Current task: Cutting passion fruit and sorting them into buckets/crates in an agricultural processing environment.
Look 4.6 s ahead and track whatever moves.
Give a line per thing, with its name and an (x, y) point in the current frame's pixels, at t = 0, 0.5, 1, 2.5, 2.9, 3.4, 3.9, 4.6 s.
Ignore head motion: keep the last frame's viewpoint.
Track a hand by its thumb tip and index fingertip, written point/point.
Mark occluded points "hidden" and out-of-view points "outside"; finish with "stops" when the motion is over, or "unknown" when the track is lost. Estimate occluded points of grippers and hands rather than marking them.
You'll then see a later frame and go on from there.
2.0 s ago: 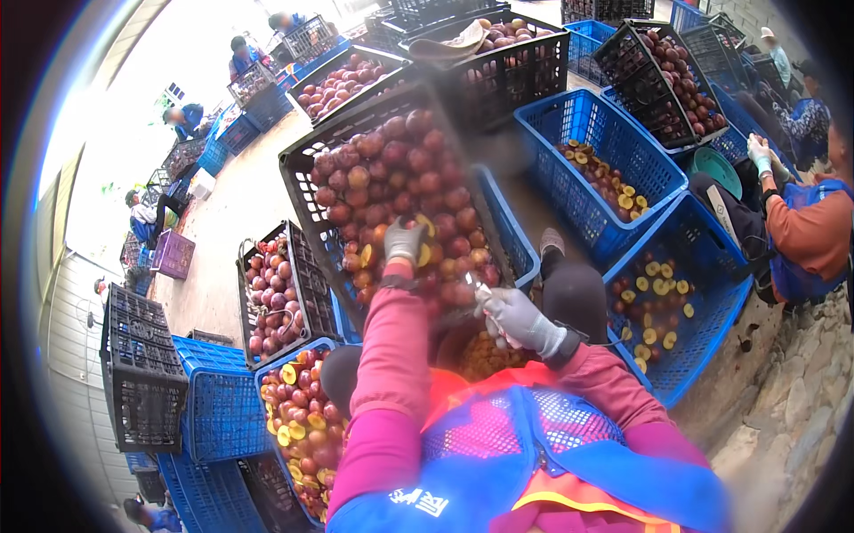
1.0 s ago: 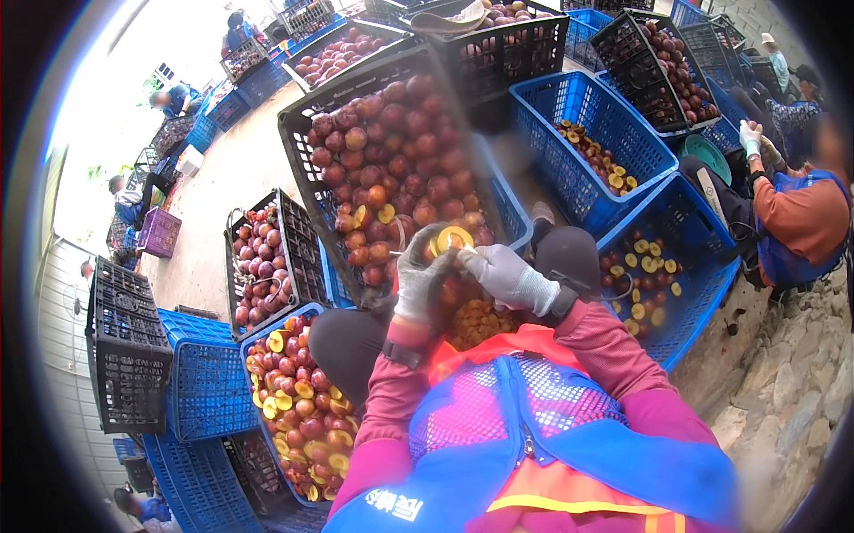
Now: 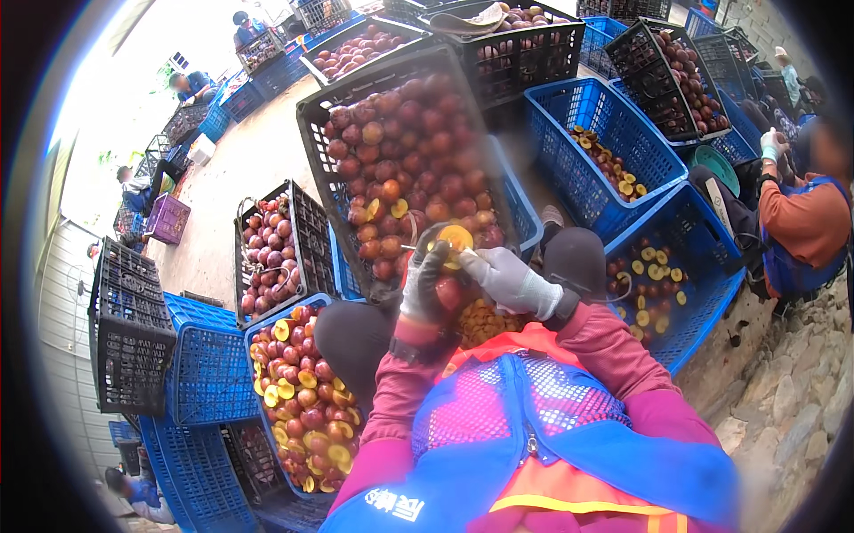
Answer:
halved plum pieces: (454, 244) (440, 263) (368, 316) hidden hidden hidden hidden hidden
small metal pitting tool: (466, 255) (460, 293) (451, 318) (455, 312) (455, 310) (457, 301) hidden hidden
left hand: (439, 247)/(452, 231) (424, 273)/(439, 252) (367, 313)/(356, 304) (269, 358)/(257, 354) (284, 349)/(264, 341) (335, 253)/(323, 242) (297, 358)/(290, 351) (290, 360)/(274, 352)
right hand: (464, 256)/(470, 274) (455, 279)/(452, 325) (441, 318)/(459, 327) (442, 298)/(443, 310) (443, 300)/(445, 310) (457, 310)/(465, 306) (474, 320)/(479, 313) (441, 271)/(442, 267)

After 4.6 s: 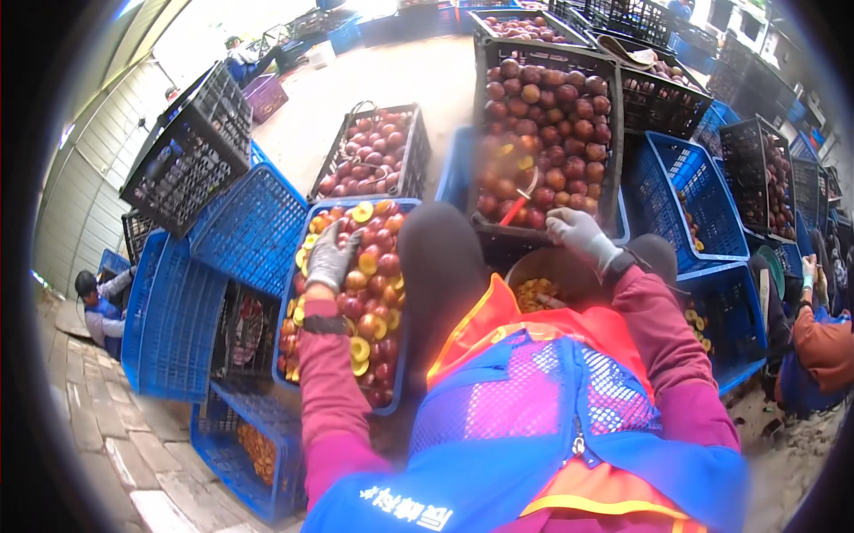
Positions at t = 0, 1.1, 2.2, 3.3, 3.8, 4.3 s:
empty black crate: (187, 151) (187, 151) (187, 151) (187, 151) (182, 155) (174, 162)
left hand: (363, 237)/(344, 226) (516, 117)/(532, 125) outside unknown
right hand: (551, 220)/(548, 219) (484, 35)/(477, 38) (493, 43)/(484, 43) (505, 31)/(521, 28) (476, 5)/(482, 11) outside

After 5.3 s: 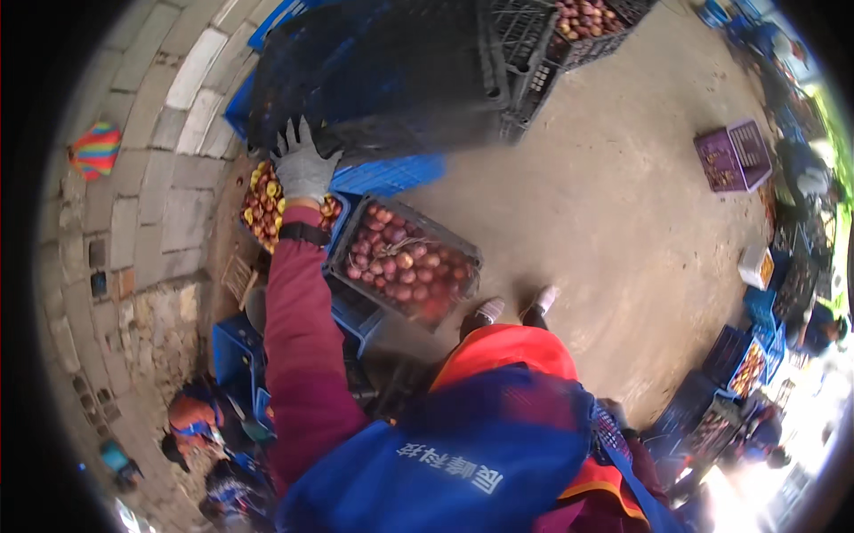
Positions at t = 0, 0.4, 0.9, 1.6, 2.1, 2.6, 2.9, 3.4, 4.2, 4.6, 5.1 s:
blue crate full of halved plums: (271, 207) (271, 207) (271, 207) (271, 207) (271, 207) (295, 215) (295, 218) (298, 221) (330, 245) (345, 255) (348, 260)
black crate of plums with rope: (404, 261) (404, 261) (401, 265) (455, 258) (514, 212) stops
empty black crate: (378, 77) (437, 79) stops
left hand: (337, 158)/(305, 128) (388, 329)/(389, 330) (402, 313)/(405, 311) (457, 301)/(460, 299) (459, 252)/(455, 250) (337, 244)/(328, 239) (337, 246)/(327, 243) (332, 248)/(327, 244) (377, 280)/(373, 275) (396, 288)/(392, 284) (389, 286)/(387, 283)
right hand: (583, 391)/(589, 383) (506, 273)/(510, 257) (441, 253)/(442, 243) (512, 242)/(515, 241) (578, 224)/(581, 217) (573, 297)/(576, 298) (562, 313)/(566, 315) (571, 312)/(571, 312) (590, 323)/(590, 327) (584, 290)/(586, 294) (629, 290)/(631, 295)

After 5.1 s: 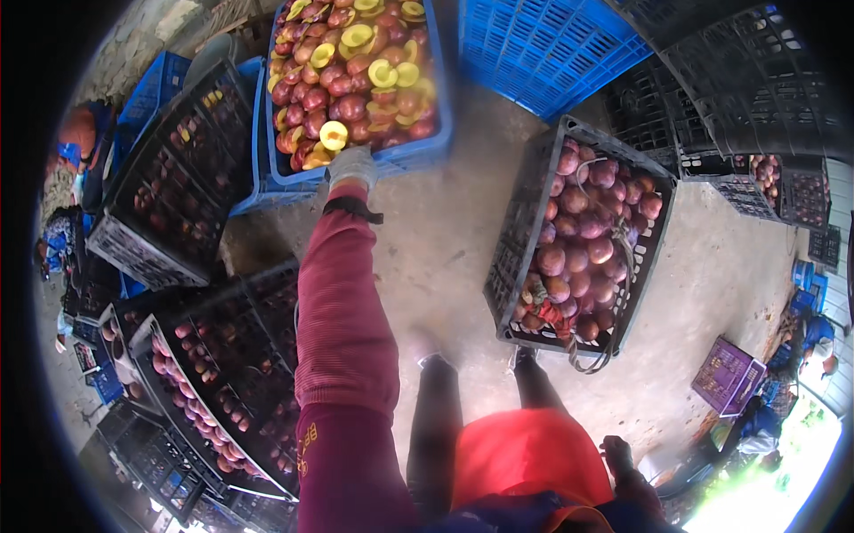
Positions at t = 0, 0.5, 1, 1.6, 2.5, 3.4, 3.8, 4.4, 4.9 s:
blue crate full of halved plums: (355, 77) (358, 163) (388, 297) (401, 337) (369, 348) stops
empty black crate: (741, 67) (741, 67) (741, 67) (741, 67) hidden hidden (784, 69) (796, 95) (796, 95)
empty blue crate: (540, 51) (540, 51) (540, 51) (540, 51) (540, 51) (540, 51) outside (385, 49) (346, 57)
left hand: (366, 155)/(367, 151) (378, 287)/(378, 279) (422, 409)/(420, 398) (430, 442)/(421, 429) (786, 119)/(777, 124) unknown
right hand: (607, 438)/(601, 441) (636, 429)/(631, 431) (669, 450)/(666, 452) (658, 414)/(660, 411) unknown

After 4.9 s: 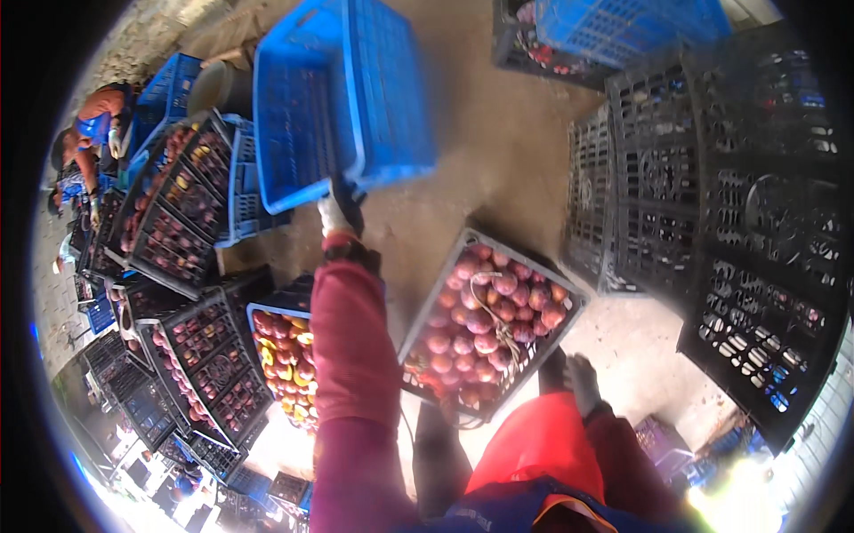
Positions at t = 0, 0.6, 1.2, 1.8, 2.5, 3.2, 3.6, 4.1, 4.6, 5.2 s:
black crate of plums with rope: (487, 326) (493, 323) (493, 223) (493, 127) stops
empty blue crate: (340, 100) (352, 75) stops
left hand: (368, 186)/(351, 179) (408, 367)/(390, 369) (433, 307)/(426, 292) (322, 306)/(315, 280) (161, 272)/(178, 285) (129, 117)/(137, 138) (170, 39)/(170, 42) outside (250, 5)/(259, 13) outside/(290, 6)
right hand: (571, 362)/(572, 359) (547, 339)/(540, 348) (556, 242)/(558, 238) (567, 235)/(561, 237) (555, 90)/(554, 143) unknown

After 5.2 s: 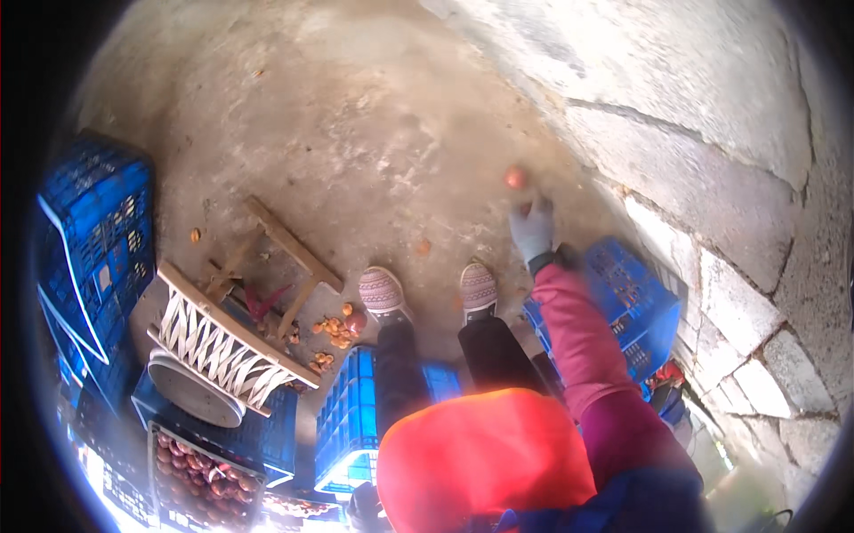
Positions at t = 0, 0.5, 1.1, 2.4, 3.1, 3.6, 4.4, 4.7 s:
empty blue crate: (354, 420) (345, 449) (313, 462) (357, 428) (367, 448) (377, 441) stops
small dark red plum: (524, 209) (450, 294) (384, 483) hidden (368, 462) (368, 462) hidden hidden
small red plum: (516, 176) (442, 281) (387, 484) hidden (380, 411) (380, 411) hidden hidden
left hand: (372, 482)/(371, 475) (342, 493)/(354, 472) (349, 488)/(359, 475) (368, 417)/(368, 424) (363, 489)/(356, 473) outside outside (204, 389)/(219, 378)
right hand: (525, 206)/(539, 198) (427, 276)/(432, 267) (350, 347)/(346, 330) (317, 355)/(299, 343) outside/(325, 532) unknown

